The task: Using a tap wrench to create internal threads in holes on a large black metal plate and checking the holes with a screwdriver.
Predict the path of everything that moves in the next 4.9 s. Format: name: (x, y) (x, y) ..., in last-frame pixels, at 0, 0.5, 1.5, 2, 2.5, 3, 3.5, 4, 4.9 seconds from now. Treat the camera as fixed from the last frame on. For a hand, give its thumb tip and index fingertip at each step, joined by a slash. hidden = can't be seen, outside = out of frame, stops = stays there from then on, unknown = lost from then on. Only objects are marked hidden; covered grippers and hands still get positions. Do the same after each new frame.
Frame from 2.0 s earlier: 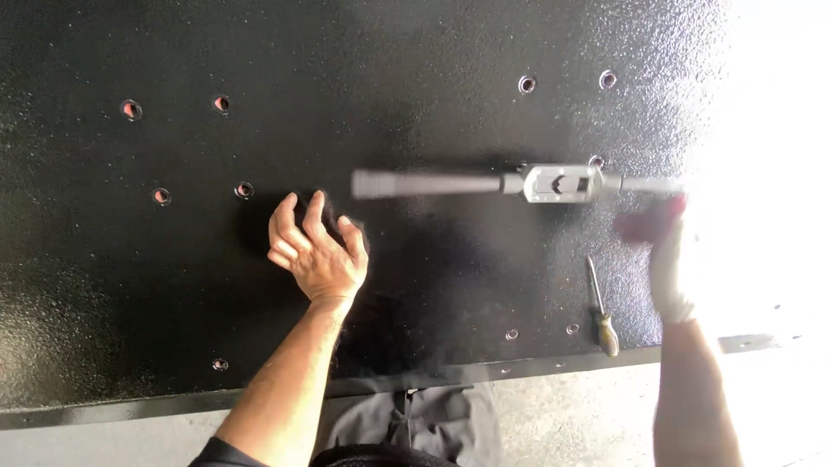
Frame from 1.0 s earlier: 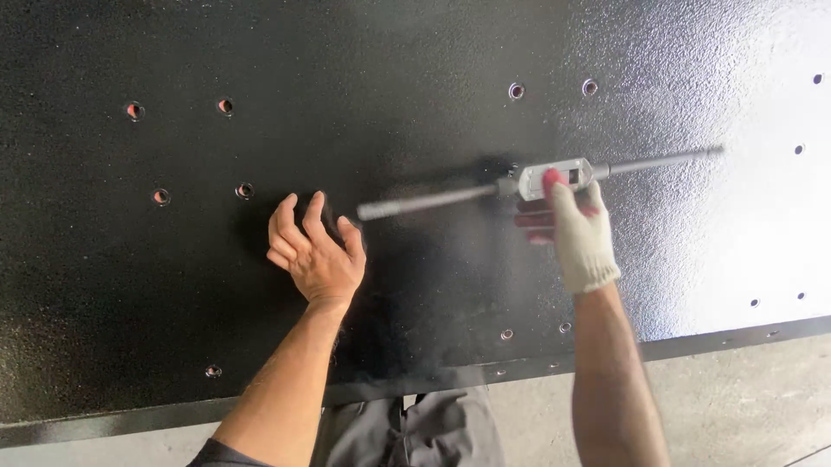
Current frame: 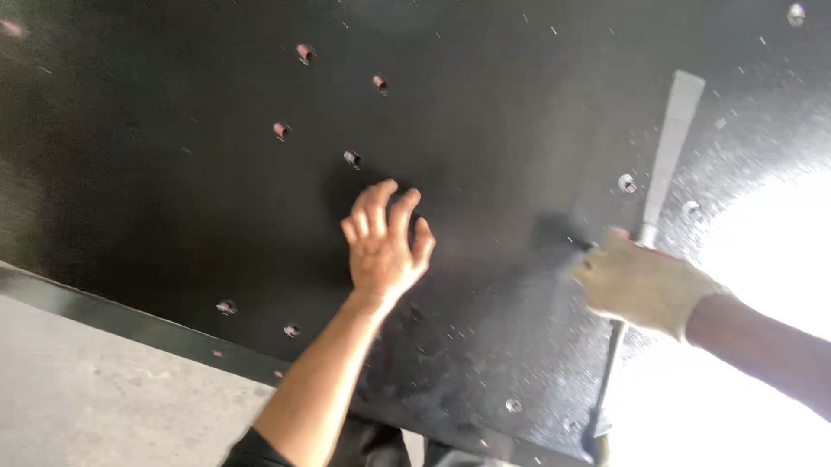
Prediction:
silver tap wrench with tap: (634, 279) (646, 271) (656, 271) (652, 290) (574, 377) (614, 337) (607, 299) (602, 287) (603, 287)
left hand: (422, 221)/(412, 190) (432, 216)/(422, 198) (574, 300)/(556, 305) (615, 408)/(624, 398) (491, 368)/(485, 364) (529, 338)/(532, 321) (539, 293)/(539, 279) (540, 274)/(547, 259) (685, 253)/(728, 242)
right hand: (653, 292)/(628, 298) (650, 283)/(622, 269) (649, 294)/(653, 282) (634, 291)/(637, 257) (547, 354)/(555, 353) (631, 348)/(663, 329) (656, 312)/(664, 301) (644, 308)/(660, 305) (644, 303)/(663, 295)

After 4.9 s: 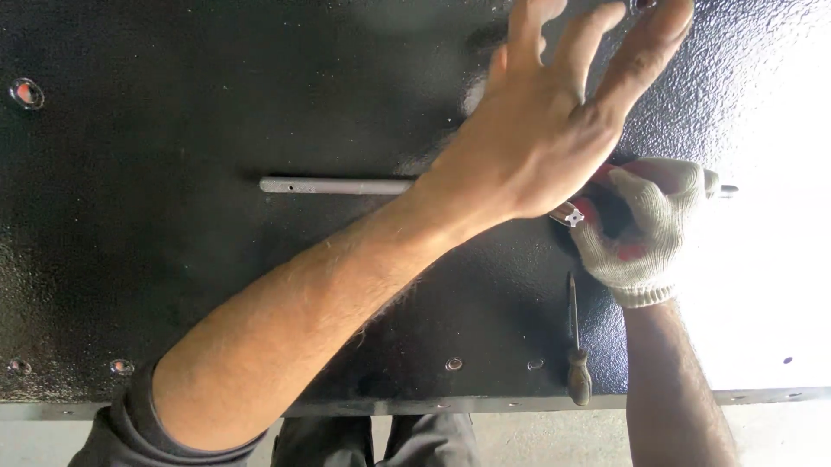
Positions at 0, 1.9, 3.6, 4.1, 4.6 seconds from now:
silver tap wrench with tap: (519, 191) (333, 163) hidden hidden hidden
left hand: (620, 101)/(687, 53) outside (496, 466)/(490, 433) (463, 411)/(464, 398) (462, 410)/(466, 395)
right hand: (580, 198)/(603, 180) (567, 372)/(587, 357) unknown

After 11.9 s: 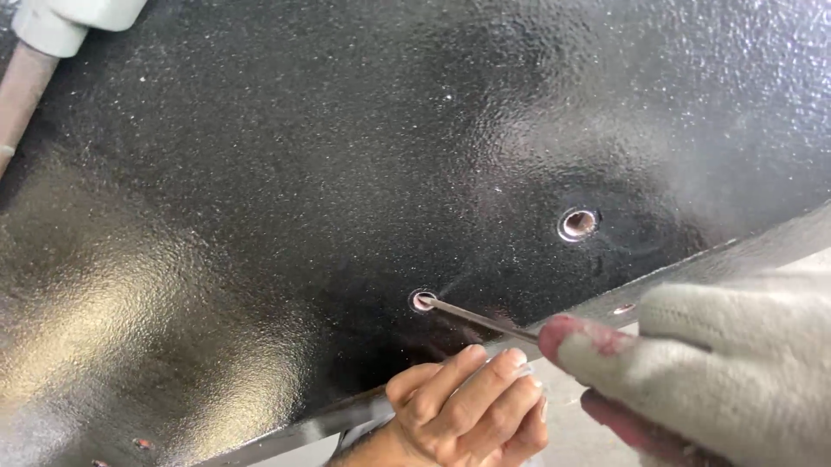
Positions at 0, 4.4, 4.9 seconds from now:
left hand: (540, 405)/(535, 382) (522, 397)/(509, 381) (473, 443)/(487, 422)

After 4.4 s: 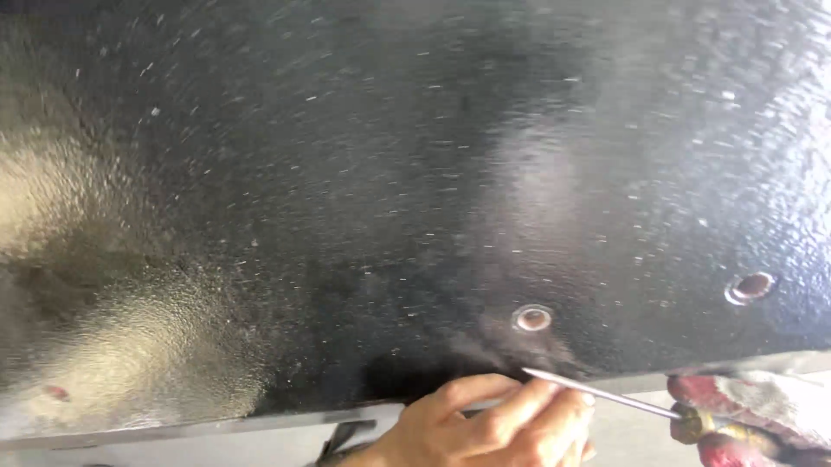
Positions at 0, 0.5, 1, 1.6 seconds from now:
left hand: (592, 455)/(581, 435) outside unknown

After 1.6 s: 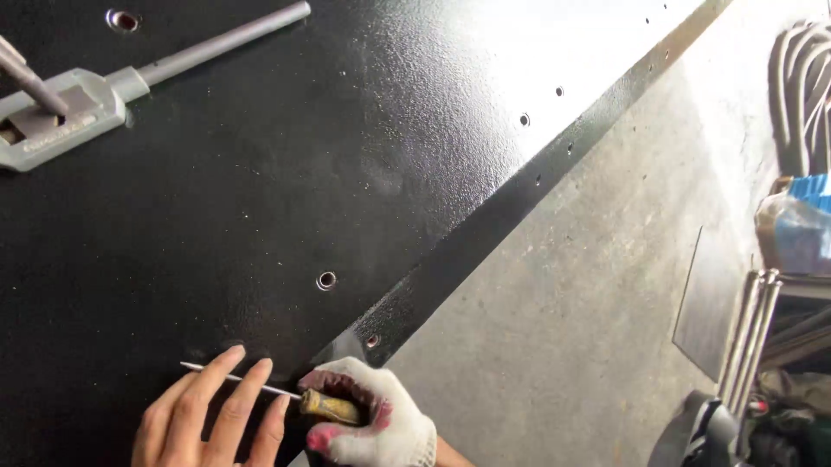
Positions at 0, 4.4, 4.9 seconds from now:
yellow-handled screwdriver: (296, 396) (272, 424) (267, 412)
left hand: (283, 403)/(264, 370) (256, 407)/(259, 377) (268, 413)/(273, 385)

